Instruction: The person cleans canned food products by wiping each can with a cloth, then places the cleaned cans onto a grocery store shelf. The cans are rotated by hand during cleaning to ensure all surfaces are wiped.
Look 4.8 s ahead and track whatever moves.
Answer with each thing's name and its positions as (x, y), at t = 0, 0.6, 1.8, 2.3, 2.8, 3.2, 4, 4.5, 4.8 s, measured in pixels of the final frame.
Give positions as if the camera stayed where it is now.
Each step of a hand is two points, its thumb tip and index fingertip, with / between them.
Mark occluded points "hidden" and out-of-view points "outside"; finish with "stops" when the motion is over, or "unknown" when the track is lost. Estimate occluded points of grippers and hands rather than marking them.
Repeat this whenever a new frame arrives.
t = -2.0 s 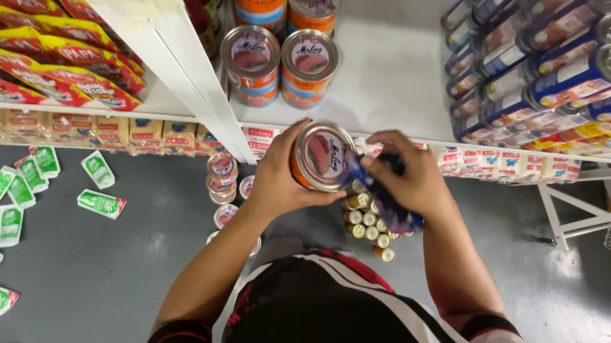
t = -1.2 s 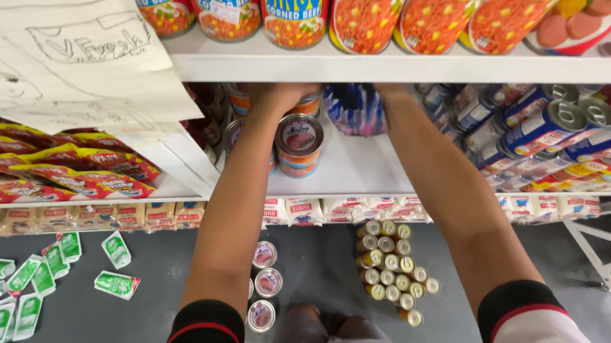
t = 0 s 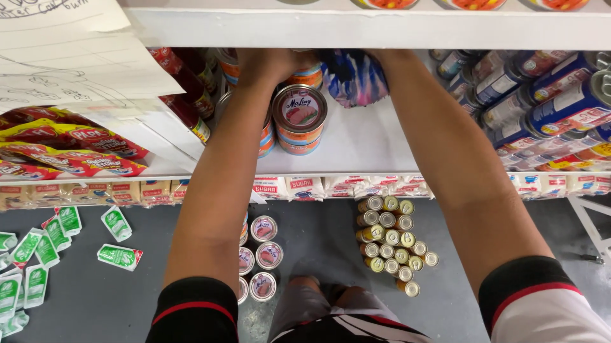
orange Ma Ling luncheon meat can: (263, 286) (263, 286) (263, 286) (263, 286) (262, 261) (280, 277) hidden hidden hidden
blue, black and pink patterned cloth: (353, 76) (350, 94) (318, 226) (282, 244) (286, 267) (335, 245) outside (408, 340) outside
left hand: (318, 59)/(298, 31) (310, 81)/(291, 63) (294, 272)/(280, 267) (270, 267)/(252, 250) (273, 275)/(255, 263) (306, 289)/(279, 262) outside outside outside
right hand: (343, 32)/(346, 18) (330, 44)/(336, 30) (323, 196)/(304, 207) (283, 231)/(283, 233) (288, 260)/(292, 255) (349, 240)/(349, 230) outside outside outside/(415, 338)

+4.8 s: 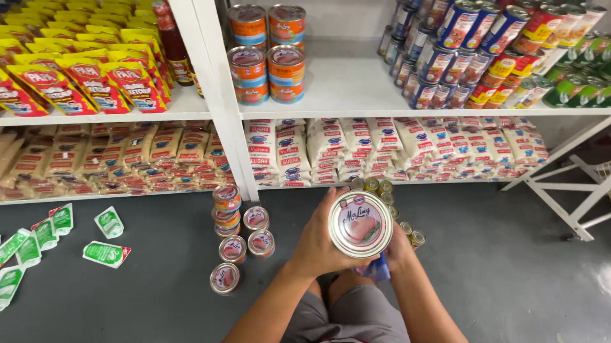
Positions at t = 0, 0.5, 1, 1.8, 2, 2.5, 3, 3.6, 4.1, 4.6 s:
orange Ma Ling luncheon meat can: (360, 225) (352, 220) (348, 232) (340, 217) (316, 204) (318, 214) (321, 204) (312, 200) (300, 210) (298, 212)
blue, black and pink patterned cloth: (376, 266) (376, 266) (378, 263) (360, 224) (348, 205) (339, 203) (347, 212) (333, 227) (317, 218) (313, 230)
left hand: (374, 258)/(327, 189) (362, 256)/(337, 172) (357, 274)/(343, 195) (309, 251)/(319, 188) (293, 221)/(299, 183) (298, 199)/(320, 182) (309, 189)/(335, 180) (299, 197)/(328, 191) (291, 217)/(325, 219) (286, 240)/(313, 227)
right hand: (380, 210)/(361, 207) (395, 223)/(374, 218) (377, 242)/(367, 229) (364, 226)/(358, 219) (343, 213)/(348, 196) (334, 223)/(340, 189) (350, 231)/(351, 198) (351, 268)/(329, 237) (329, 246)/(315, 216) (318, 257)/(308, 226)

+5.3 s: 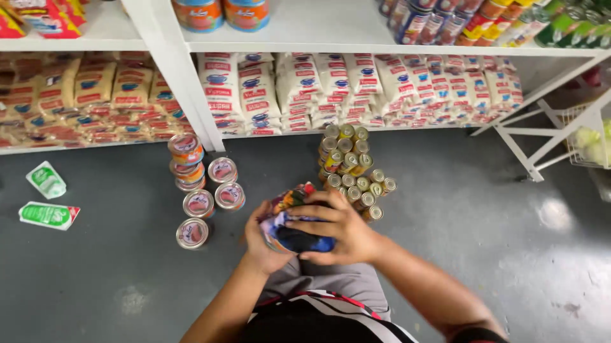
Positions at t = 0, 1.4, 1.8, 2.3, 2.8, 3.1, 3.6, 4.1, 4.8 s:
orange Ma Ling luncheon meat can: (286, 227) (287, 206) (284, 188) (283, 202) (288, 214) (288, 211) (297, 222) (301, 239) (292, 230)
blue, black and pink patterned cloth: (296, 224) (310, 208) (293, 207) (310, 229) (317, 214) (306, 234) (325, 224) (314, 212) (320, 234)
left hand: (265, 200)/(300, 190) (263, 181)/(301, 171) (251, 174)/(293, 157) (250, 177)/(294, 158) (257, 186)/(296, 167) (264, 186)/(304, 175) (273, 188)/(312, 179) (277, 200)/(311, 197) (274, 201)/(307, 186)
right hand: (304, 264)/(291, 232) (319, 238)/(310, 205) (299, 241)/(285, 205) (333, 266)/(303, 237) (331, 252)/(315, 229) (318, 265)/(301, 240) (335, 256)/(315, 228) (332, 250)/(311, 231) (331, 259)/(316, 239)

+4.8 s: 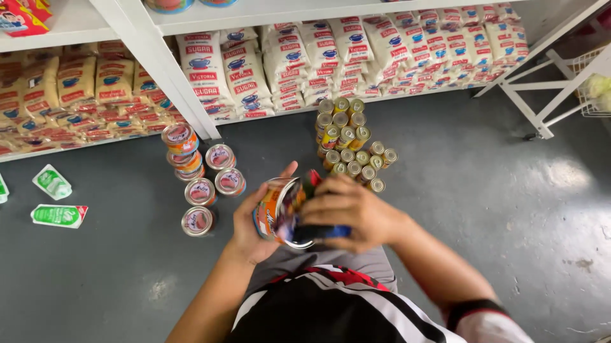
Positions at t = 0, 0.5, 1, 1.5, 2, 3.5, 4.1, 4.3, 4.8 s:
orange Ma Ling luncheon meat can: (284, 212) (283, 218) (289, 215) (298, 199) (297, 209) (297, 202) (294, 208) stops
blue, black and pink patterned cloth: (310, 214) (295, 201) (301, 187) (309, 179) (308, 196) (313, 206) (317, 206) (316, 203) (310, 204)
left hand: (263, 184)/(297, 166) (256, 185)/(292, 165) (259, 181)/(295, 171) (274, 170)/(310, 164) (276, 180)/(311, 176) (274, 179)/(305, 166) (272, 181)/(301, 167) (273, 178)/(305, 167) (273, 179)/(306, 168)
right hand: (325, 238)/(307, 220) (313, 242)/(292, 221) (314, 218)/(298, 193) (311, 202)/(307, 175) (310, 213)/(305, 191) (320, 233)/(308, 211) (322, 232)/(313, 207) (319, 227)/(313, 203) (313, 225)/(307, 200)

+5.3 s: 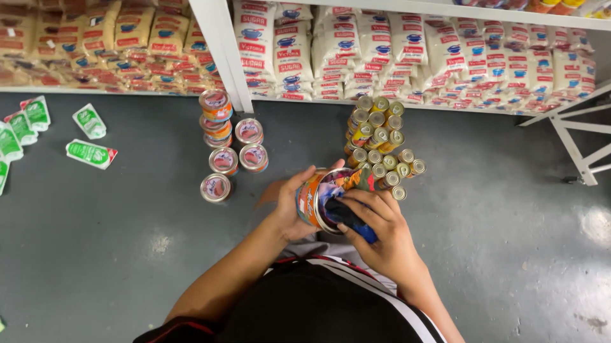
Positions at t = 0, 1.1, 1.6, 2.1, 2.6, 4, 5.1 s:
orange Ma Ling luncheon meat can: (324, 200) (315, 205) (302, 193) (323, 189) (319, 201) (320, 186) (319, 194)
blue, black and pink patterned cloth: (347, 204) (347, 194) (336, 194) (328, 203) (342, 190) (351, 132) (322, 171)
left hand: (311, 165)/(345, 163) (294, 176)/(324, 162) (279, 166)/(316, 161) (296, 166)/(329, 154) (298, 185)/(320, 154) (283, 167)/(315, 159) (284, 172)/(316, 152)
right hand: (341, 230)/(343, 203) (344, 211)/(351, 185) (336, 211)/(338, 184) (326, 223)/(323, 194) (323, 213)/(334, 178) (385, 135)/(391, 121) (342, 171)/(330, 157)

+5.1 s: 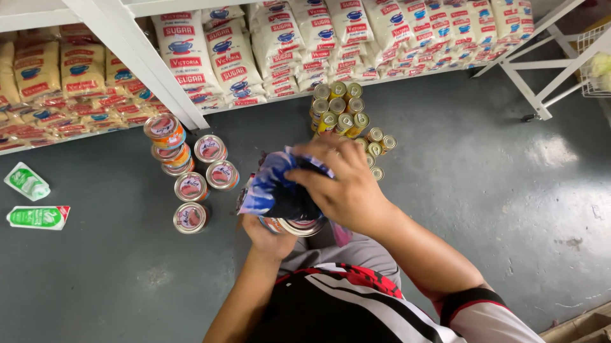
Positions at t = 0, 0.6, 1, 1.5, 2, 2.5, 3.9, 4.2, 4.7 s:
orange Ma Ling luncheon meat can: (291, 207) (283, 196) (295, 196) (279, 197) (285, 196) (288, 197) (285, 62) (280, 98) (277, 114)
blue, black and pink patterned cloth: (286, 189) (285, 170) (305, 185) (288, 187) (303, 189) (301, 184) (309, 21) (307, 37) (302, 73)
left hand: (249, 194)/(278, 163) (245, 176)/(281, 157) (259, 173)/(286, 147) (249, 173)/(279, 158) (254, 175)/(283, 151) (261, 177)/(286, 152) (249, 32)/(287, 23) (241, 74)/(275, 68) (236, 94)/(267, 73)
right hand: (308, 183)/(291, 172) (334, 217)/(299, 174) (318, 174)/(301, 144) (295, 224)/(274, 198) (303, 216)/(294, 192) (294, 204)/(283, 184) (296, 71)/(280, 13) (312, 81)/(290, 40) (304, 113)/(280, 74)

